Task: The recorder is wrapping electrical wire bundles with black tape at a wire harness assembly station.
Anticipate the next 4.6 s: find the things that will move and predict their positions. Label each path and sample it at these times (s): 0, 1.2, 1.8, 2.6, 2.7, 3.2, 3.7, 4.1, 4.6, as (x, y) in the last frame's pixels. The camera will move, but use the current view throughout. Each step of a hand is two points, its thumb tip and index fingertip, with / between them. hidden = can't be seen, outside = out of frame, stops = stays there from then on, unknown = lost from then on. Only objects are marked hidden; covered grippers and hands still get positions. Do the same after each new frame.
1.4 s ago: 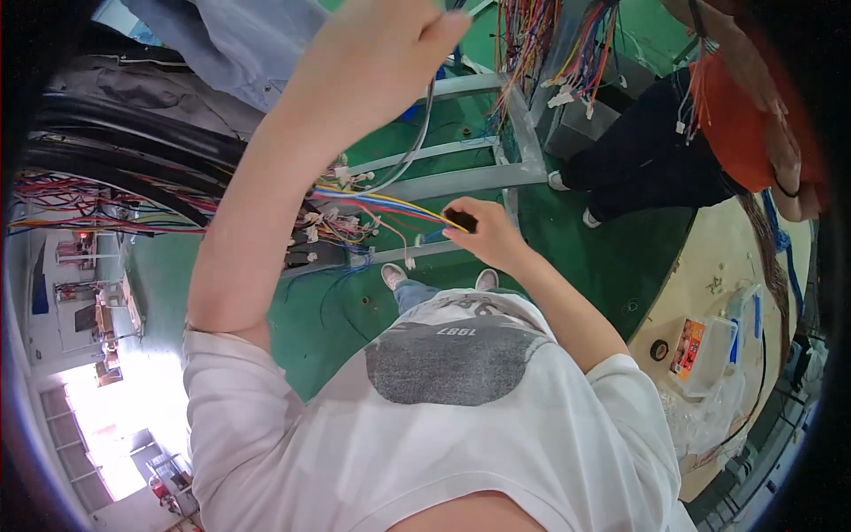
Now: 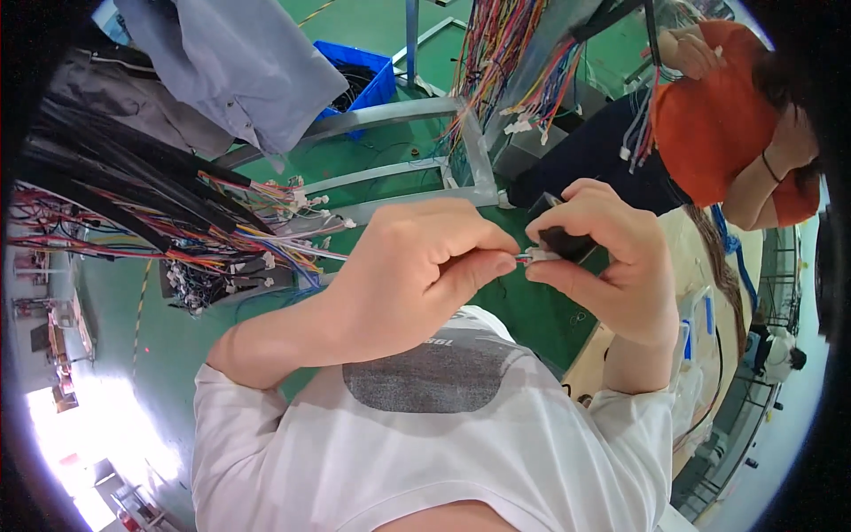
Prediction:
black electrical tape roll: (560, 231) (516, 245) (516, 245) (487, 260) (489, 254) (480, 239) (473, 226) (433, 198) (452, 259)
red-green wire bundle with white connector: (524, 258) (507, 219) (513, 216) (499, 224) (496, 214) (492, 230) (473, 226) (445, 230) (463, 193)
left hand: (499, 259)/(503, 247) (477, 231)/(491, 213) (477, 228)/(494, 214) (480, 231)/(491, 222) (486, 241)/(497, 228) (486, 261)/(488, 253) (489, 251)/(478, 187) (447, 226)/(459, 205) (410, 198)/(438, 194)
right hand: (545, 269)/(549, 244) (509, 251)/(560, 160) (508, 245)/(555, 164) (503, 230)/(500, 206) (506, 223)/(504, 201) (505, 218)/(502, 201) (492, 217)/(487, 201) (467, 223)/(466, 202) (463, 208)/(462, 186)

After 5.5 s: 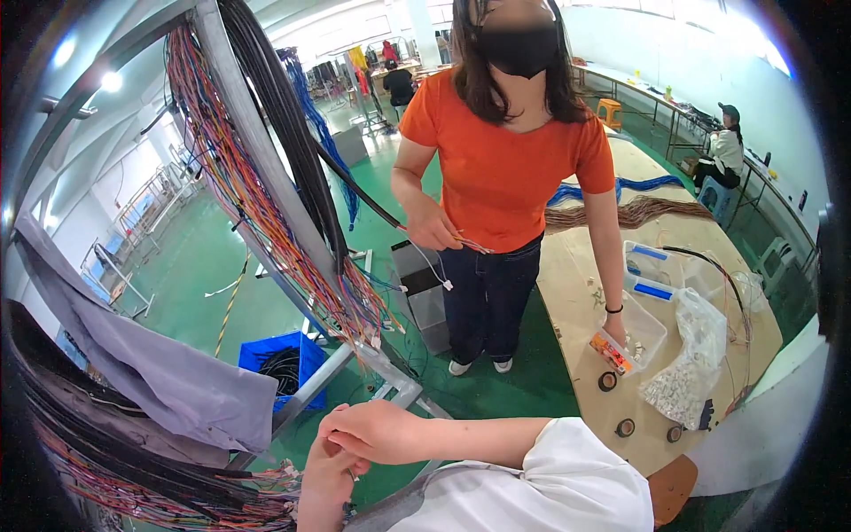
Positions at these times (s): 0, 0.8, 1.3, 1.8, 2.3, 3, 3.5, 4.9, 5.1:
black electrical tape roll: hidden (373, 466) (369, 475) (328, 422) (321, 472) (346, 457) (306, 446) (286, 467) (342, 461)
red-green wire bundle with white connector: hidden (346, 433) (357, 449) (344, 439) (350, 440) (367, 455) (345, 451) (333, 454) (351, 446)
left hand: (364, 447)/(349, 418) (346, 451)/(345, 443) (346, 450)/(348, 453) (347, 449)/(344, 412) (279, 453)/(324, 454) (383, 471)/(352, 438) (286, 439)/(326, 423) (273, 483)/(299, 430) (350, 479)/(338, 440)
right hand: (338, 439)/(334, 433) (335, 451)/(328, 435) (350, 461)/(362, 454) (338, 446)/(354, 437) (339, 441)/(362, 443) (348, 456)/(368, 457) (343, 439)/(359, 449) (354, 435)/(363, 441) (351, 434)/(360, 440)

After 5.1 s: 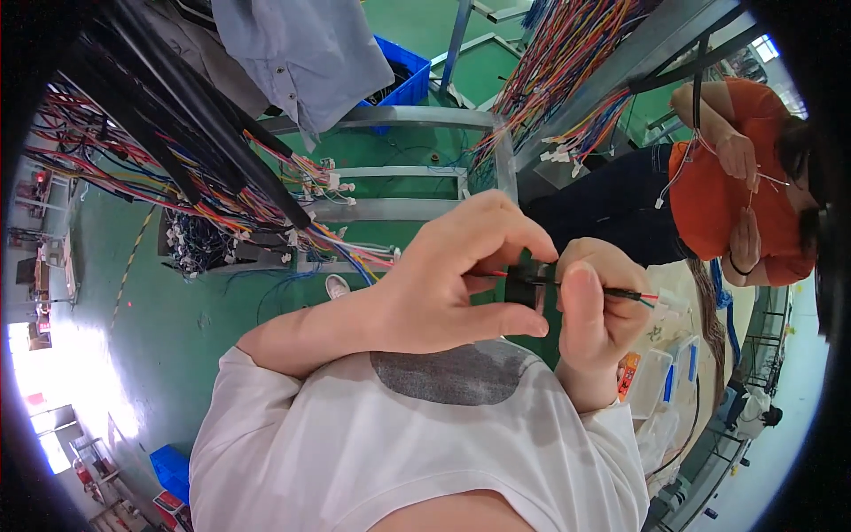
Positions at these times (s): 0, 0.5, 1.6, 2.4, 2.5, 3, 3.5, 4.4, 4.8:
black electrical tape roll: (529, 289) (501, 219) (530, 262) (477, 199) (482, 234) (551, 263) hidden hidden (412, 230)
red-green wire bundle with white connector: (558, 283) (563, 277) (566, 264) (572, 257) (574, 265) (545, 205) (524, 194) (544, 181) (525, 157)
left hand: (527, 328)/(540, 252) (534, 261)/(536, 203) (505, 276)/(533, 210) (485, 181)/(517, 198) (477, 187)/(530, 226) (520, 237)/(511, 228) (495, 229)/(483, 219) (492, 236)/(486, 233) (461, 165)/(472, 149)
right hand: (566, 267)/(571, 285) (577, 260)/(568, 290) (592, 242)/(576, 279) (615, 241)/(600, 274) (622, 237)/(609, 270) (533, 258)/(553, 244) (508, 245)/(507, 226) (529, 185)/(511, 188) (394, 244)/(409, 225)

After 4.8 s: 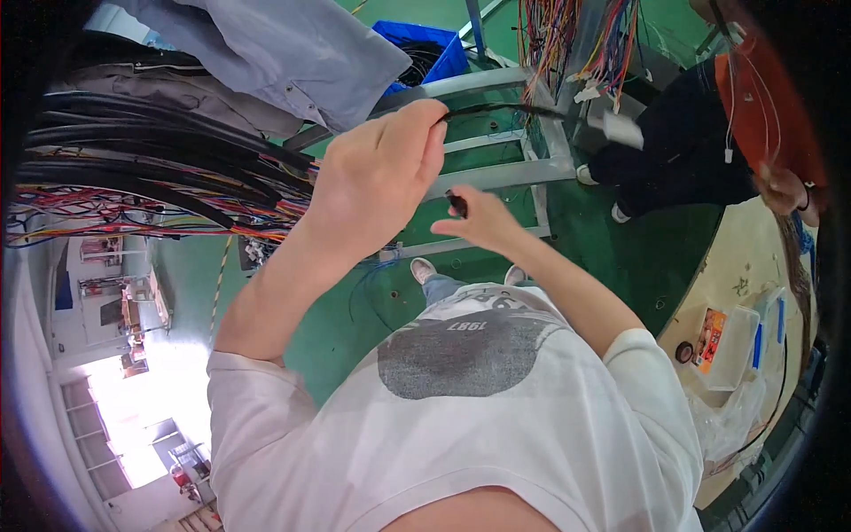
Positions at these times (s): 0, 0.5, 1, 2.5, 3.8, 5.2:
black electrical tape roll: (457, 205) (437, 197) (553, 214) (588, 237) (565, 196) (579, 225)
red-green wire bundle with white connector: (505, 108) (525, 38) hidden hidden hidden hidden
red-yellow wire bundle with white connector: hidden (421, 202) (535, 221) (550, 237) (543, 158) (583, 205)
left hand: (440, 137)/(438, 119) (436, 94)/(445, 69) (525, 245)/(525, 220) (520, 251)/(524, 248) (513, 193)/(518, 130) (536, 239)/(581, 199)
right hand: (441, 223)/(455, 200) (432, 203)/(442, 193) (534, 221)/(547, 209) (554, 273)/(571, 234) (543, 176)/(544, 163) (581, 225)/(657, 139)

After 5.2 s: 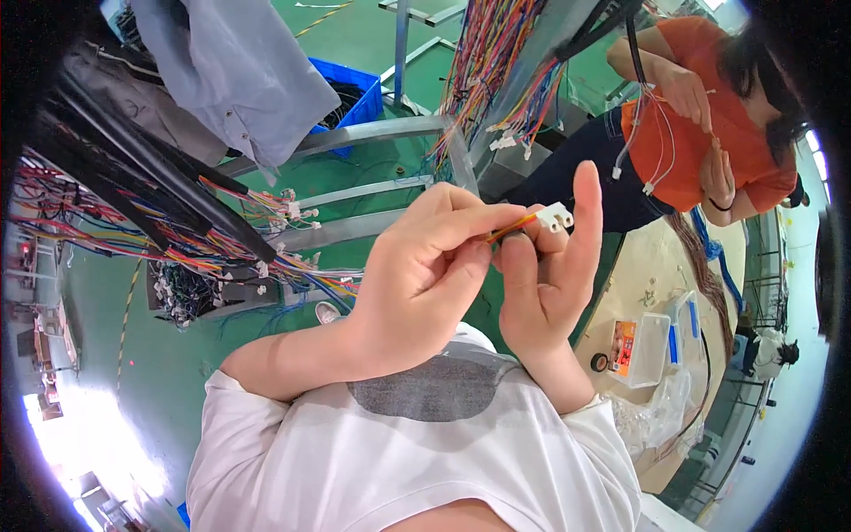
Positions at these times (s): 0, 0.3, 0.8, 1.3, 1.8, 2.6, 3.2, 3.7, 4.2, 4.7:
black electrical tape roll: (513, 241) (498, 250) (469, 267) (472, 263) (484, 217) (480, 277) (476, 251) (404, 197) (482, 230) (479, 221)
red-yellow wire bundle with white connector: (519, 223) (521, 229) (494, 237) (496, 240) (471, 250) (477, 253) (485, 242) (453, 245) (485, 252) (477, 249)
left hand: (480, 253)/(519, 217) (490, 245)/(505, 221) (473, 224)/(470, 237) (454, 232)/(466, 236) (480, 273)/(478, 201) (476, 243)/(479, 239) (482, 266)/(485, 253) (396, 185)/(444, 189) (466, 260)/(462, 244) (481, 278)/(480, 213)
right hand: (514, 241)/(578, 171) (501, 246)/(540, 178) (515, 252)/(508, 210) (516, 251)/(517, 208) (508, 243)/(501, 223) (511, 248)/(519, 213) (499, 230)/(492, 218) (488, 235)/(497, 218) (499, 231)/(506, 200) (488, 229)/(503, 254)

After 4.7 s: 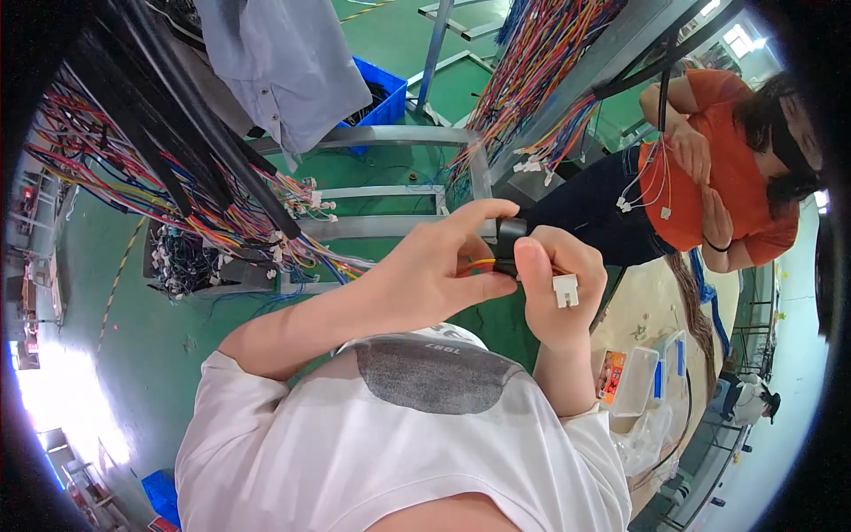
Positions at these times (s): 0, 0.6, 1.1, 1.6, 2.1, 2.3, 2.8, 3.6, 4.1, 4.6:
black electrical tape roll: (511, 238) (462, 260) (497, 294) (510, 237) (460, 295) (511, 291) (481, 215) (505, 247) (525, 290) hidden
red-yellow wire bundle with white connector: (507, 263) (521, 272) (522, 276) (514, 268) (532, 282) (525, 279) (526, 268) (515, 205) (519, 248) (294, 12)
left hand: (505, 291)/(511, 230) (477, 250)/(505, 216) (512, 283)/(496, 271) (513, 291)/(515, 218) (473, 283)/(510, 234) (509, 314)/(511, 268) (511, 241)/(520, 215) (492, 238)/(483, 232) (497, 271)/(475, 256) (427, 172)/(419, 219)
right hand: (522, 246)/(530, 270) (542, 250)/(530, 273) (524, 250)/(530, 278) (529, 256)/(526, 279) (555, 273)/(541, 278) (551, 262)/(539, 288) (561, 257)/(540, 286) (480, 261)/(488, 227) (495, 298)/(504, 287) (547, 291)/(553, 300)

